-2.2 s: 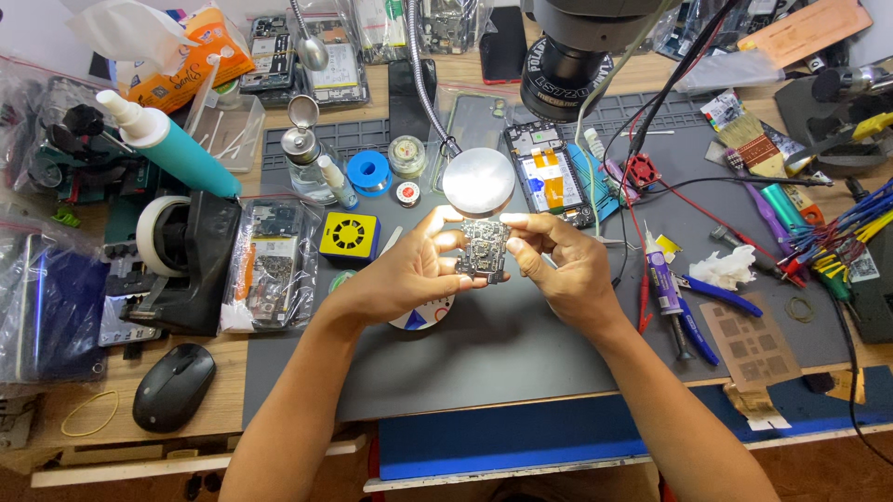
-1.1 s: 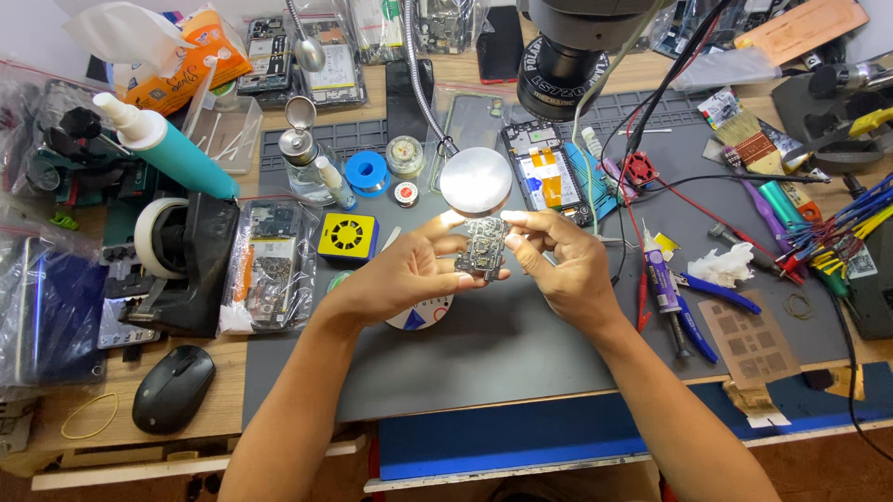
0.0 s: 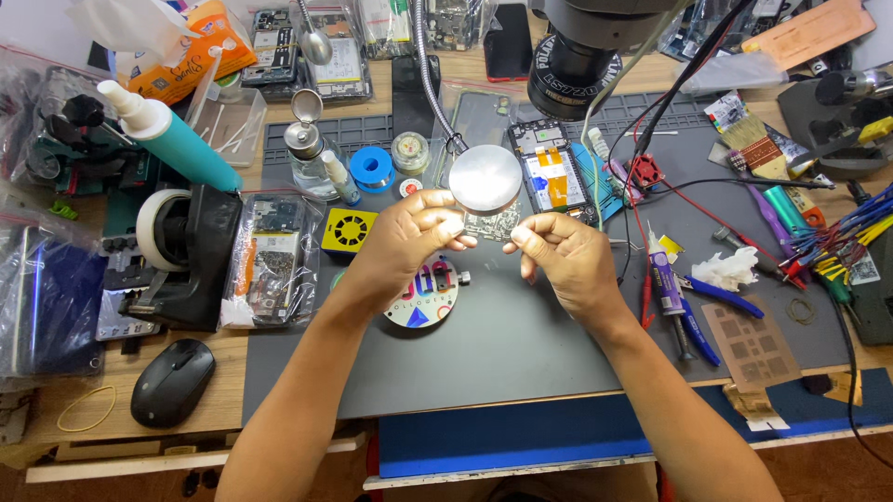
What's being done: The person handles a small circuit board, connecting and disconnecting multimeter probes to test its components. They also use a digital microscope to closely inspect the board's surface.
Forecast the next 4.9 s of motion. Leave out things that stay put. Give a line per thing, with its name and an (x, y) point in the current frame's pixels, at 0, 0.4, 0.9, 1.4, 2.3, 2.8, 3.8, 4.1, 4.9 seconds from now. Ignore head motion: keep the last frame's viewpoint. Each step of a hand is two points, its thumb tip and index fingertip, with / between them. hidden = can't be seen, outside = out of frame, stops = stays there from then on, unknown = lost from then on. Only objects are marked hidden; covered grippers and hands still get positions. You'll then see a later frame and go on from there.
left hand: (456, 226)/(461, 202) (467, 230)/(461, 187) (476, 243)/(455, 174) (482, 243)/(464, 183) (475, 241)/(473, 205) (476, 245)/(476, 204) (480, 245)/(481, 212) (482, 245)/(484, 211) (476, 239)/(482, 207)
right hand: (519, 230)/(518, 233) (509, 238)/(508, 237) (516, 233)/(508, 233) (520, 237)/(520, 216) (518, 242)/(524, 224) (504, 253)/(509, 235) (510, 242)/(512, 226) (511, 240)/(513, 226) (505, 251)/(508, 237)

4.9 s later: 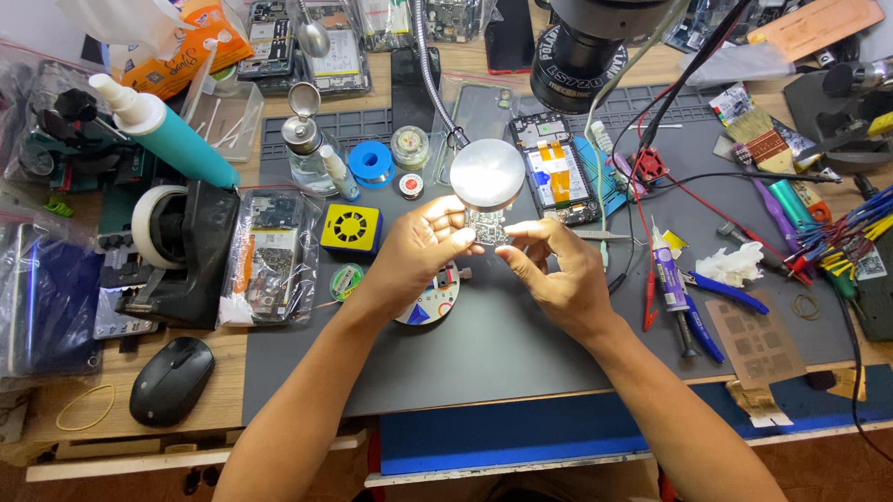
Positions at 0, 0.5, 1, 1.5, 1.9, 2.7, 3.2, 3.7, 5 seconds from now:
left hand: (476, 236)/(483, 203) (478, 233)/(482, 198) (477, 234)/(486, 204) (471, 234)/(482, 215) (453, 220)/(469, 205) (459, 226)/(470, 213) (462, 232)/(476, 213) (469, 245)/(477, 216) (474, 245)/(471, 211)
right hand: (506, 247)/(509, 233) (508, 241)/(512, 226) (511, 239)/(514, 226) (510, 248)/(512, 232) (515, 249)/(514, 235) (529, 243)/(528, 229) (535, 239)/(529, 224) (543, 227)/(537, 210) (521, 244)/(535, 196)

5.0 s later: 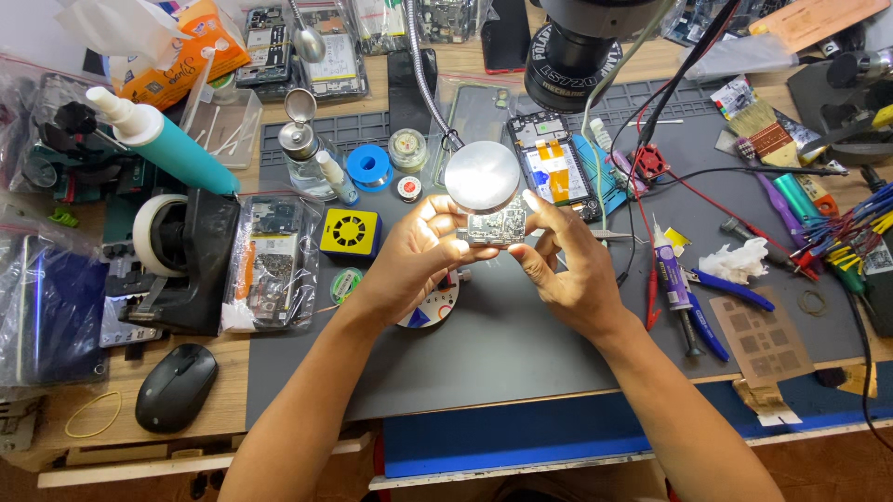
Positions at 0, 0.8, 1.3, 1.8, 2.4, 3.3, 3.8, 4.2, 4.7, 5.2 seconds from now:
small circuit board: (497, 226) (496, 226) (495, 226) (482, 232) (477, 241) (488, 244) (511, 317) stops
white tool drawer: (199, 459) (199, 459) (199, 459) (199, 459) (199, 459) (199, 459) (199, 459) (206, 459) outside outside
left hand: (471, 247)/(468, 213) (474, 251)/(475, 193) (474, 253)/(474, 196) (473, 242)/(479, 222) (480, 244)/(477, 228) (484, 248)/(487, 226) (312, 441)/(304, 468) (285, 478)/(284, 478) outside outside
right hand: (519, 245)/(531, 197) (519, 250)/(530, 200) (518, 247)/(530, 198) (513, 247)/(513, 210) (511, 248)/(508, 220) (509, 264)/(513, 218) (536, 327)/(537, 271) outside/(296, 483) outside outside

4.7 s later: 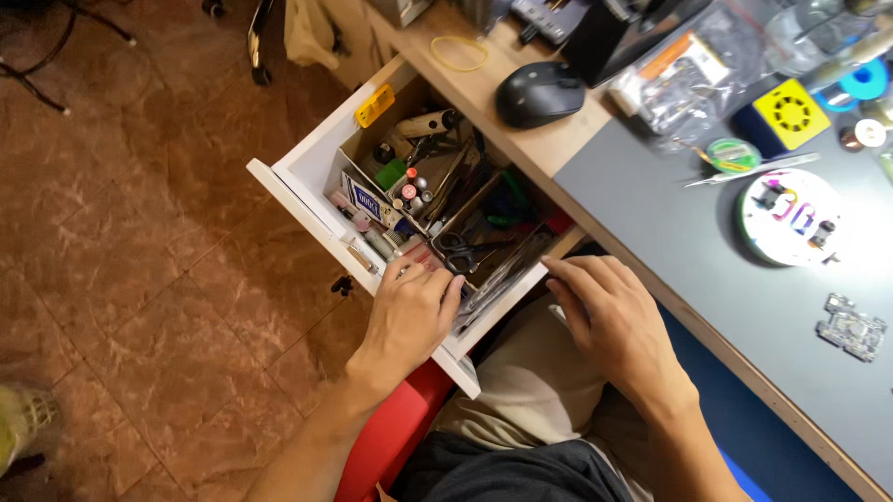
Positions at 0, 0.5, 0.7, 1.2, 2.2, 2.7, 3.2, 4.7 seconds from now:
small circuit board: (853, 328) (853, 328) (853, 328) (853, 328) (853, 328) (853, 328) (878, 265) outside
white tool drawer: (412, 223) (395, 242) (395, 242) (395, 242) (405, 220) (536, 189) hidden hidden
white handheld magnifier: (426, 124) (426, 124) (426, 124) (561, 191) (873, 346) (840, 337) (887, 307) outside
left hand: (464, 283)/(449, 289) (392, 271)/(394, 267) (344, 183)/(347, 165) (381, 154)/(380, 154) (417, 302)/(428, 279) (607, 250)/(611, 241) outside (883, 269)/outside
right hand: (551, 282)/(546, 264) (534, 231)/(522, 213) (496, 217)/(484, 198) (522, 269)/(519, 254) (883, 358)/outside (864, 364)/(892, 332) outside outside

